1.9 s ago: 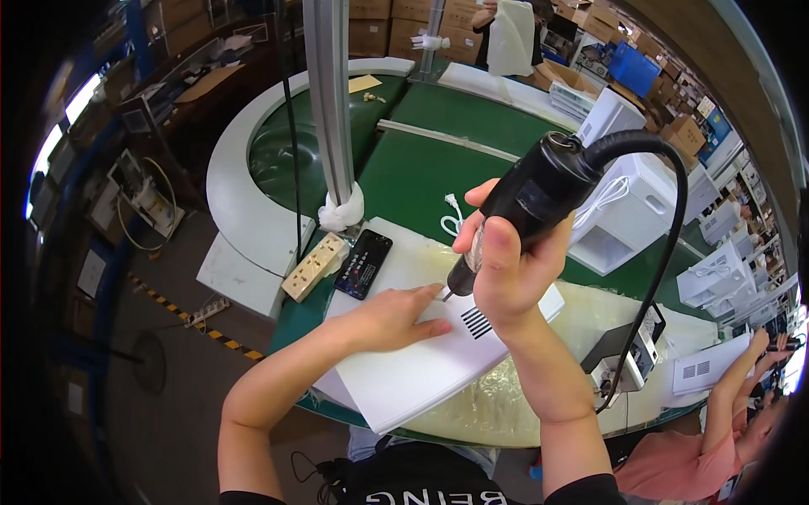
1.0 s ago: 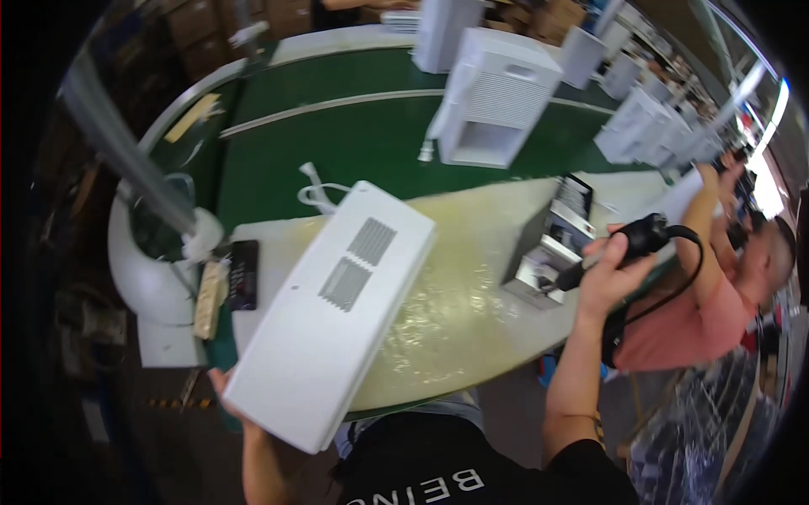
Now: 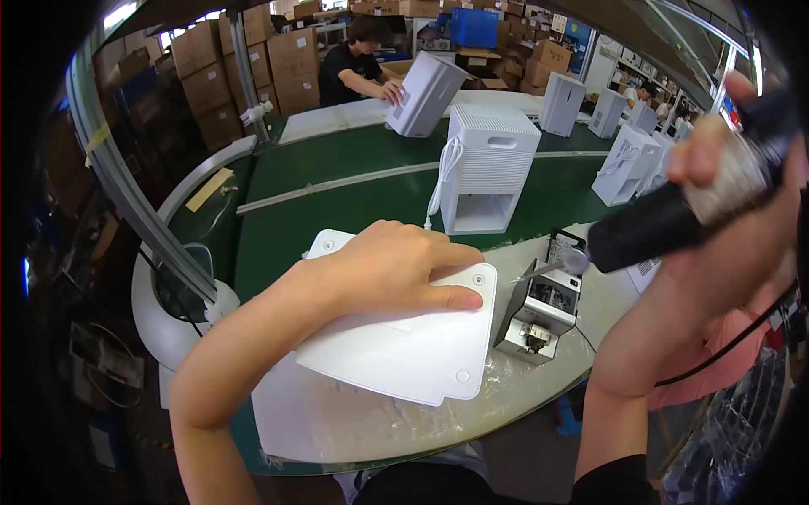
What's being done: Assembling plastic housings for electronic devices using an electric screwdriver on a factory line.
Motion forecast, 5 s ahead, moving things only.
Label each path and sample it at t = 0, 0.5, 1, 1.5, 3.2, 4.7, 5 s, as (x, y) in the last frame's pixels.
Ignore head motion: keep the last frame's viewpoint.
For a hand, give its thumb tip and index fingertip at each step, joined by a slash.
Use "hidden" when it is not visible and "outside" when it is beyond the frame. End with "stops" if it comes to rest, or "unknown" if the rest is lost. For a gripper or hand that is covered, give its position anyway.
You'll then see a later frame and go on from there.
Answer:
black electric screwdriver: (702, 192) (590, 113) (551, 108) (675, 246) (264, 74) (586, 312) (595, 335)
white plastic appliance housing with cord: (398, 328) (387, 331) (393, 324) (386, 301) (366, 306) (381, 322) (407, 322)
left hand: (475, 305)/(469, 267) (465, 315)/(460, 269) (469, 304)/(462, 262) (373, 249)/(366, 226) (327, 266)/(330, 229) (273, 285)/(287, 295) (381, 238)/(377, 261)
right hand: (785, 136)/(711, 76) outside/(553, 22) (580, 4)/(529, 46) (716, 220)/(693, 178) (234, 16)/(267, 24) (580, 302)/(601, 292) (611, 323)/(621, 298)

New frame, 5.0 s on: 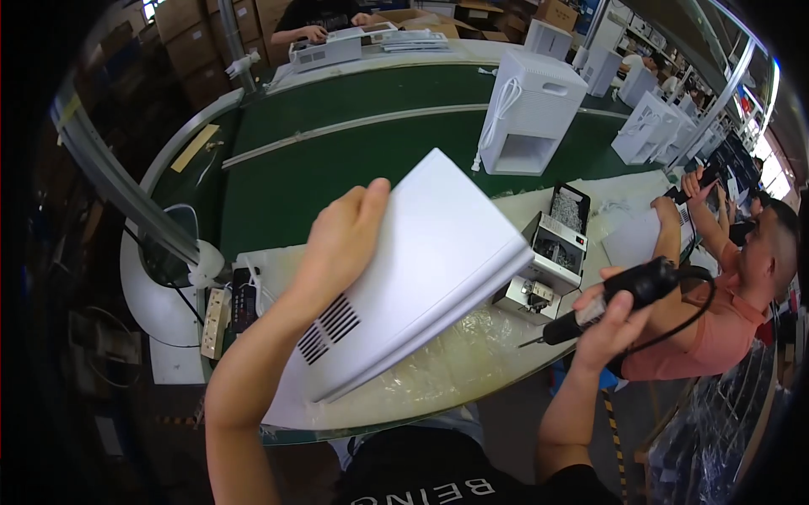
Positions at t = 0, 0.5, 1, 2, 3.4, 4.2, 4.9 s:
black electric screwdriver: (609, 303) (586, 229) (365, 118) (450, 140) (304, 239) (278, 245) (608, 273)
white plastic appliance housing with cord: (404, 278) (386, 258) (377, 275) (382, 269) (378, 261) (375, 257) (388, 263)
left hand: (376, 181)/(371, 207) (370, 218)/(365, 222) (380, 272)/(356, 227) (354, 296)/(336, 267) (366, 348)/(336, 315) (366, 350)/(336, 317) (353, 347)/(329, 316)
right hand: (629, 293)/(638, 265) (637, 220)/(639, 159) (344, 99)/(375, 77) (448, 123)/(477, 102) (274, 258)/(338, 124) (237, 284)/(311, 145) (623, 259)/(636, 248)

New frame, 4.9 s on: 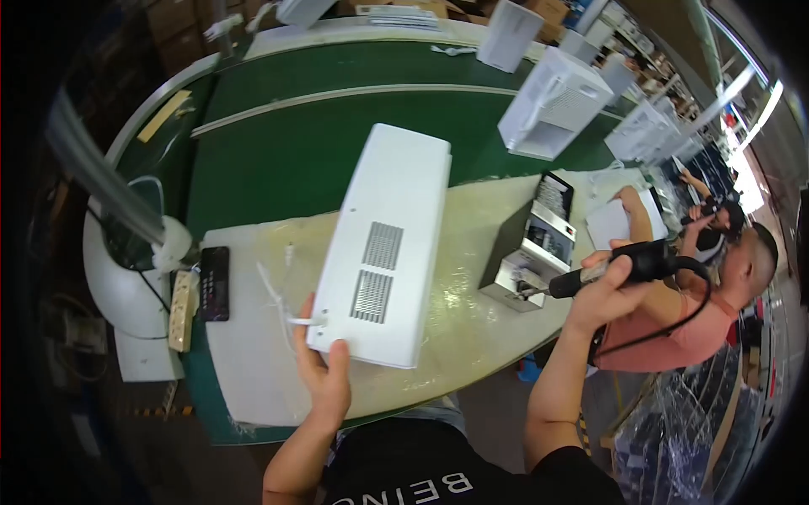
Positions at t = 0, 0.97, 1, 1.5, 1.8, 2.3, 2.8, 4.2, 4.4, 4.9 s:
black electric screwdriver: (613, 269) (444, 320) (420, 320) (344, 291) (325, 285) (580, 455) (589, 412) (459, 261) stops
white plastic appliance housing with cord: (383, 246) (365, 249) (366, 250) (357, 245) (362, 249) (373, 242) (263, 202) (283, 113) stops
left hand: (344, 340)/(314, 304) (357, 341)/(323, 305) (357, 341)/(323, 305) (368, 343)/(326, 304) (374, 354)/(329, 312) (364, 353)/(327, 316) (212, 242)/(233, 234) (312, 264)/(313, 258) (315, 269)/(320, 265) (325, 267)/(329, 264)
right hand: (631, 257)/(640, 247) (406, 493)/(449, 167) (360, 483)/(388, 180) (251, 420)/(318, 141) (247, 412)/(300, 135) unknown

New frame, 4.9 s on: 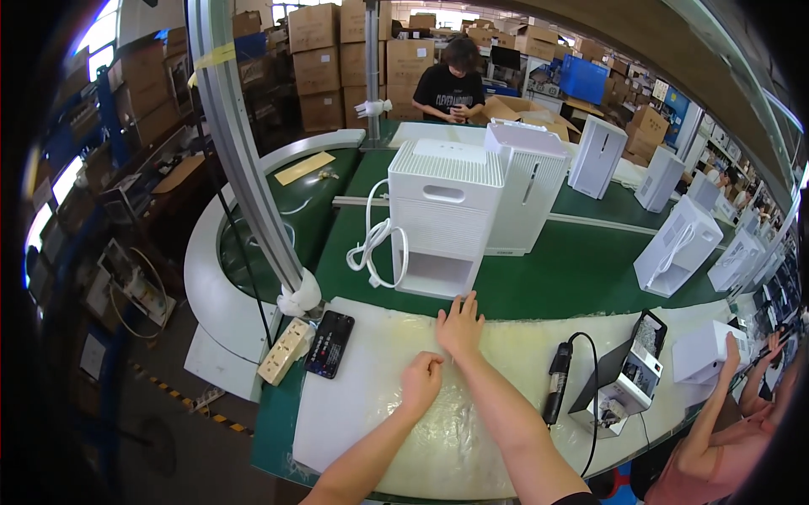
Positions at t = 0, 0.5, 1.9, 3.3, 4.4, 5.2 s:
left hand: (435, 363)/(439, 361) (430, 346)/(437, 344) (437, 348)/(444, 342) (448, 343)/(452, 340) (447, 345)/(452, 341) (442, 350)/(450, 346)
right hand: (445, 313)/(462, 297) (455, 349)/(452, 344) (451, 350)/(443, 348) (456, 342)/(447, 341) (459, 345)/(449, 344) (455, 350)/(446, 349)

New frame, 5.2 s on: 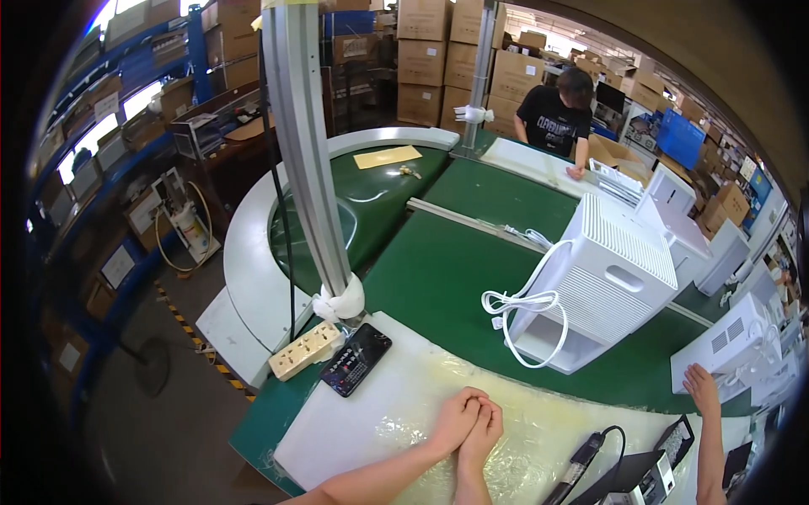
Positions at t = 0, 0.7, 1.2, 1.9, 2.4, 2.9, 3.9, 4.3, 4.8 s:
left hand: (475, 402)/(484, 400) (522, 472)/(532, 467) (503, 429)/(515, 428) (472, 398)/(480, 401) stops
right hand: (489, 407)/(480, 403) (477, 407)/(470, 401) (451, 409)/(454, 399) (481, 404)/(466, 398) stops

